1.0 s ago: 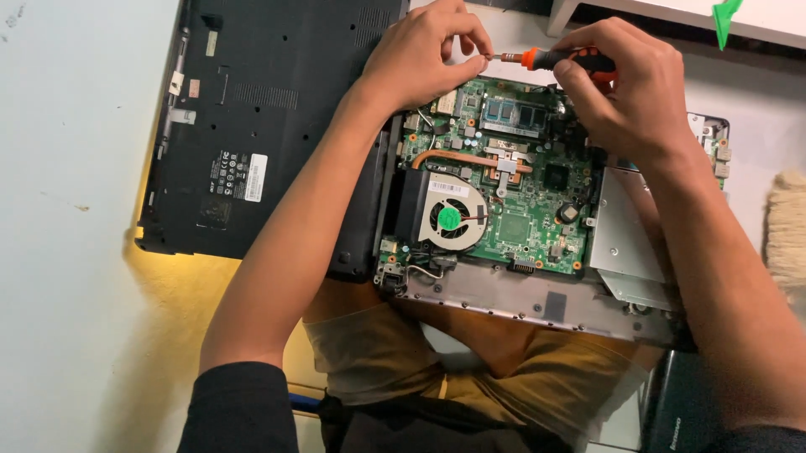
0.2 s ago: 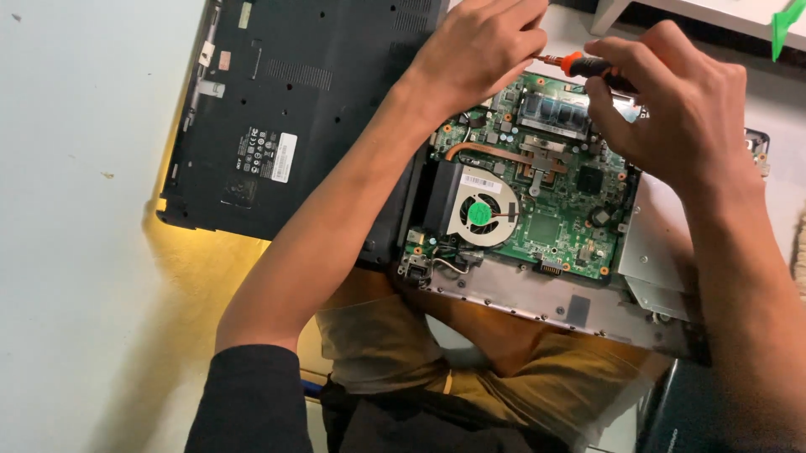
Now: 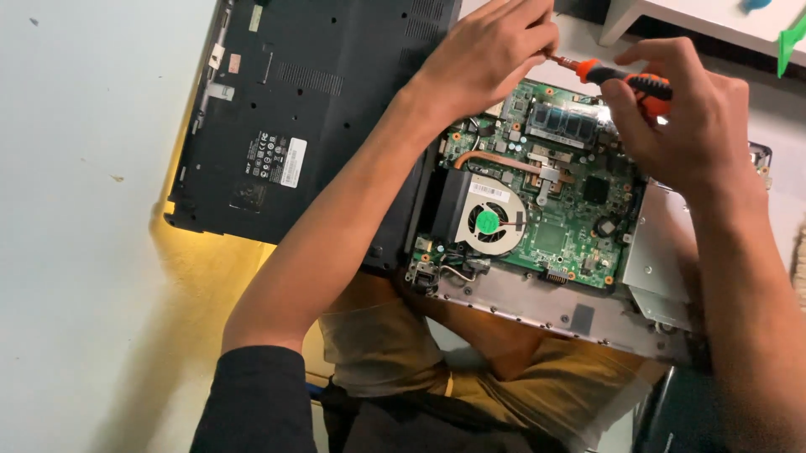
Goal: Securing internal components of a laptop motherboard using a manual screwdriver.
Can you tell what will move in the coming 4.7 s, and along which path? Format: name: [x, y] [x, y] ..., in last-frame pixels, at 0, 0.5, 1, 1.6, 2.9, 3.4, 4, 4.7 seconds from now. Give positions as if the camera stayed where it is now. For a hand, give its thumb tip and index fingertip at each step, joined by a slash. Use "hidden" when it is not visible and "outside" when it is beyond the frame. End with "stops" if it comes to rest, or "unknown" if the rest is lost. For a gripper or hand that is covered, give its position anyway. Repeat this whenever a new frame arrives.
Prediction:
orange and black screwdriver: [615, 77] [659, 79] [506, 142] [461, 135] [454, 132] [444, 132] [463, 100] [483, 108]
left hand: [543, 54]/[543, 49] [529, 58]/[568, 13] [523, 34]/[537, 51] [519, 41]/[542, 54] unknown
right hand: [610, 84]/[627, 58] [672, 73]/[688, 61] [495, 151]/[502, 136] [439, 146]/[482, 140] [433, 76]/[529, 120] [430, 85]/[475, 88] [439, 104]/[448, 62] [434, 108]/[495, 112]

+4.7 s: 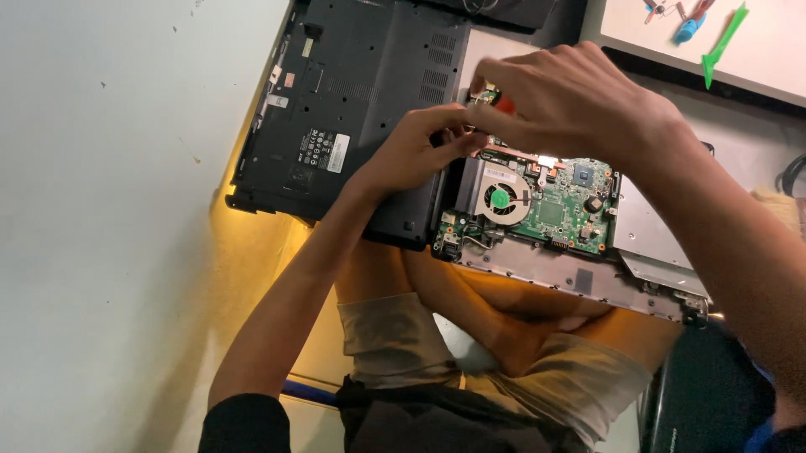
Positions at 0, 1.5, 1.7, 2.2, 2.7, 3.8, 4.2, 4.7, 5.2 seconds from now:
orange and black screwdriver: [501, 109] [496, 116] [486, 99] [489, 108] [490, 97] [480, 104] [485, 112] [472, 121] [485, 118]
left hand: [483, 141]/[481, 135] [487, 141]/[481, 111] [473, 126]/[481, 121] [485, 145]/[482, 111] [478, 133]/[482, 125] [479, 142]/[474, 124] [480, 149]/[472, 134] [444, 133]/[461, 126] [446, 135]/[471, 120]
right hand: [467, 107]/[510, 114] [462, 104]/[504, 103] [465, 106]/[516, 95] [453, 96]/[534, 119] [459, 115]/[505, 104] [454, 111]/[501, 110] [455, 124]/[522, 119] [461, 116]/[493, 116] [466, 118]/[506, 120]

